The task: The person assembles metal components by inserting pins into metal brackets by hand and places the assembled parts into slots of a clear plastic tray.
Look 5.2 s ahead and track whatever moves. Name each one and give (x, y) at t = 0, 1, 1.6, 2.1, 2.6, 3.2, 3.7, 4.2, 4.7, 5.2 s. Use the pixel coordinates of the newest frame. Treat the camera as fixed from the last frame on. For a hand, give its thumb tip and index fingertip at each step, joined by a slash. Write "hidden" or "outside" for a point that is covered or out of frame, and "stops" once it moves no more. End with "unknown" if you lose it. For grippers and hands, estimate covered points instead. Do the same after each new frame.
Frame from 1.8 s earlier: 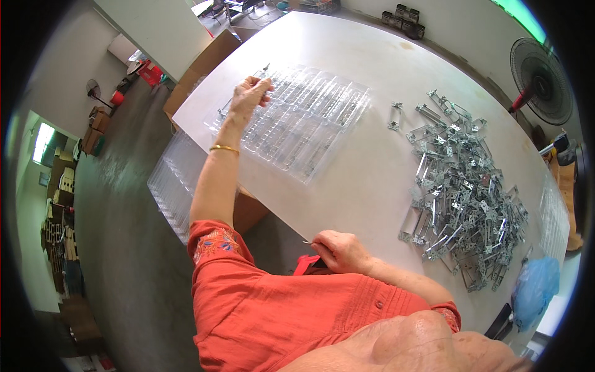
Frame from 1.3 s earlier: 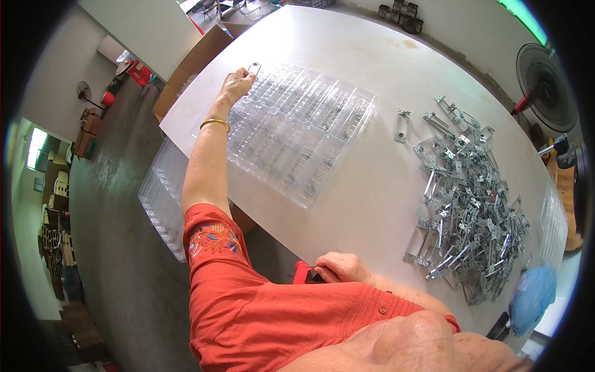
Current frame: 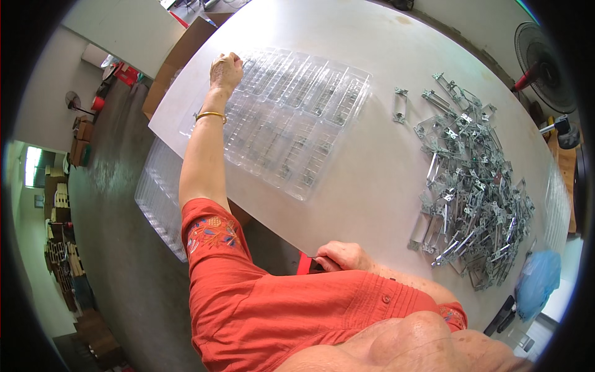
metal bracket: (400, 106) (400, 106) (400, 106) (393, 97) (398, 117) (457, 186) (452, 217) (436, 203) (442, 196) (441, 198)
small metal pin: (313, 258) hidden hidden hidden hidden hidden (467, 206) (457, 199) (451, 198) (446, 197)
right hand: (318, 260)/(321, 257) (333, 266)/(334, 262) (328, 274)/(328, 270) (330, 271)/(330, 267) (336, 270)/(335, 268) (476, 218)/(477, 214) (465, 216)/(466, 213) (458, 208)/(461, 206) (452, 205)/(456, 203) (446, 207)/(445, 198)

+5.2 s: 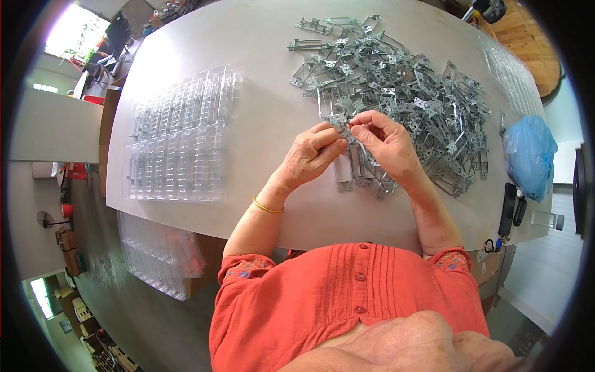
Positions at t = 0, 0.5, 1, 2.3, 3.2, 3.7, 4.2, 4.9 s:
metal bracket: (340, 127) (348, 139) (330, 136) hidden (343, 138) (333, 129) (324, 127) (316, 137)
small metal pin: (349, 123) (366, 109) (353, 126) hidden hidden (372, 116) (356, 122) (331, 120)
left hand: (345, 142)/(332, 147) (352, 160)/(344, 162) (325, 126)/(324, 148) (346, 152)/(343, 166) (339, 137)/(337, 155) (318, 130)/(333, 108) (316, 123)/(334, 116) (316, 123)/(330, 125)
right hand: (353, 132)/(350, 125) (365, 116)/(364, 116) (359, 132)/(357, 132) (378, 123)/(376, 129) (366, 136)/(368, 133) (379, 122)/(371, 122) (361, 132)/(360, 131) (342, 126)/(344, 122)

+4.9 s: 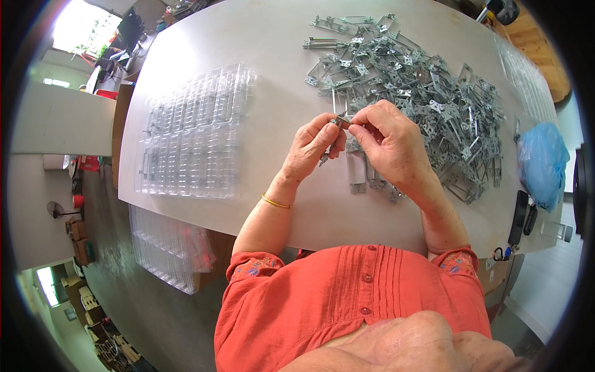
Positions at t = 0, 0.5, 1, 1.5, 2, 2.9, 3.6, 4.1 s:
metal bracket: (332, 138) (341, 138) (329, 138) (345, 136) (363, 154) (341, 126) (358, 126) (350, 133)
left hand: (332, 124)/(346, 127) (356, 148)/(355, 140) (321, 118)/(349, 129) (343, 137)/(355, 137) (360, 160)/(367, 157) (345, 130)/(349, 128) (353, 123)/(346, 115) (341, 139)/(337, 133)
right hand: (358, 128)/(360, 124) (358, 135)/(357, 132) (360, 128)/(358, 127) (362, 128)/(359, 126) (369, 116)/(373, 120) (366, 130)/(367, 136) (384, 107)/(383, 112) (384, 106)/(378, 108)

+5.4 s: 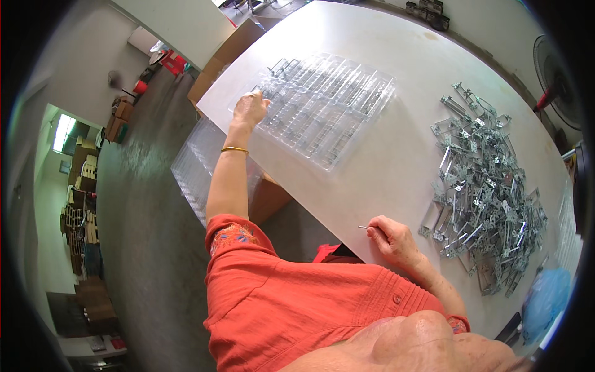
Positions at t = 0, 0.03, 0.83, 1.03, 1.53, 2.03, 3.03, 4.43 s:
left hand: (268, 98)/(261, 100) (268, 97)/(260, 99) (483, 310)/(459, 318) (487, 313)/(468, 322) (463, 302)/(437, 311) (441, 313)/(403, 318) (432, 326)/(455, 331) (432, 275)/(429, 279)

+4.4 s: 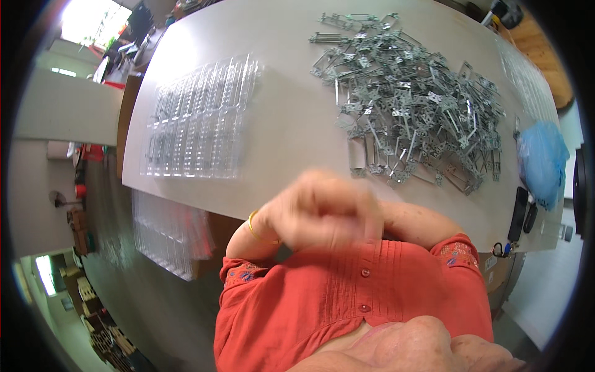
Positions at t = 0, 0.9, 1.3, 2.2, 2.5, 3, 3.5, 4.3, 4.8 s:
metal bracket: hidden hidden (340, 110) (362, 137) (350, 149) (357, 146) (362, 144) (342, 135) (348, 151)
small metal pin: hidden (287, 215) (292, 213) hidden hidden (378, 138) (381, 142) (385, 138) (388, 135)
left hand: (361, 234)/(361, 239) (365, 84)/(358, 88) (335, 95)/(335, 106) (331, 122)/(337, 128) (342, 133)/(354, 138) (348, 130)/(357, 143) (361, 140)/(357, 144) (346, 151)/(341, 145) (347, 130)/(345, 139)
right hand: (303, 208)/(303, 204) (297, 216)/(298, 210) (304, 214)/(304, 209) (383, 135)/(385, 133) (365, 148)/(366, 147) (387, 144)/(388, 141) (385, 149)/(387, 146) (370, 151)/(368, 147) (394, 143)/(395, 140)

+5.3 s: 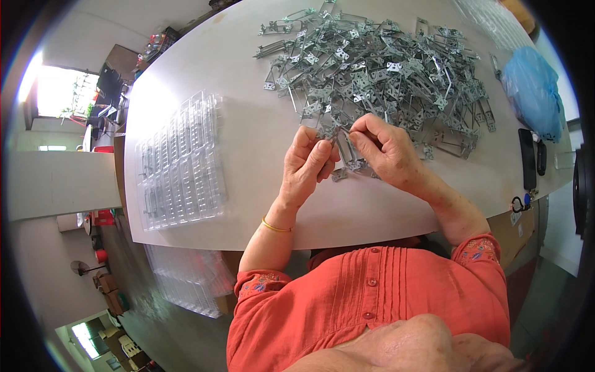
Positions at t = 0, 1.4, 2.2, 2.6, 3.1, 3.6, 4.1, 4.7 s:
metal bracket: (327, 144) (353, 172) (341, 152) (325, 143) (332, 131) (311, 140) (330, 166) (340, 154)
small metal pin: (346, 131) hidden hidden hidden hidden (346, 127) (342, 143) hidden
left hand: (320, 139)/(324, 145) (354, 184)/(347, 179) (338, 154)/(329, 151) (322, 136)/(325, 146) (286, 127)/(326, 133) (305, 145)/(317, 118) (330, 154)/(345, 150) (348, 168)/(344, 154)
right hand: (355, 138)/(358, 138) (363, 120)/(366, 128) (350, 142)/(348, 151) (358, 139)/(358, 137) (363, 128)/(362, 127) (353, 136)/(351, 139) (353, 150)/(353, 147) (350, 153)/(346, 137)

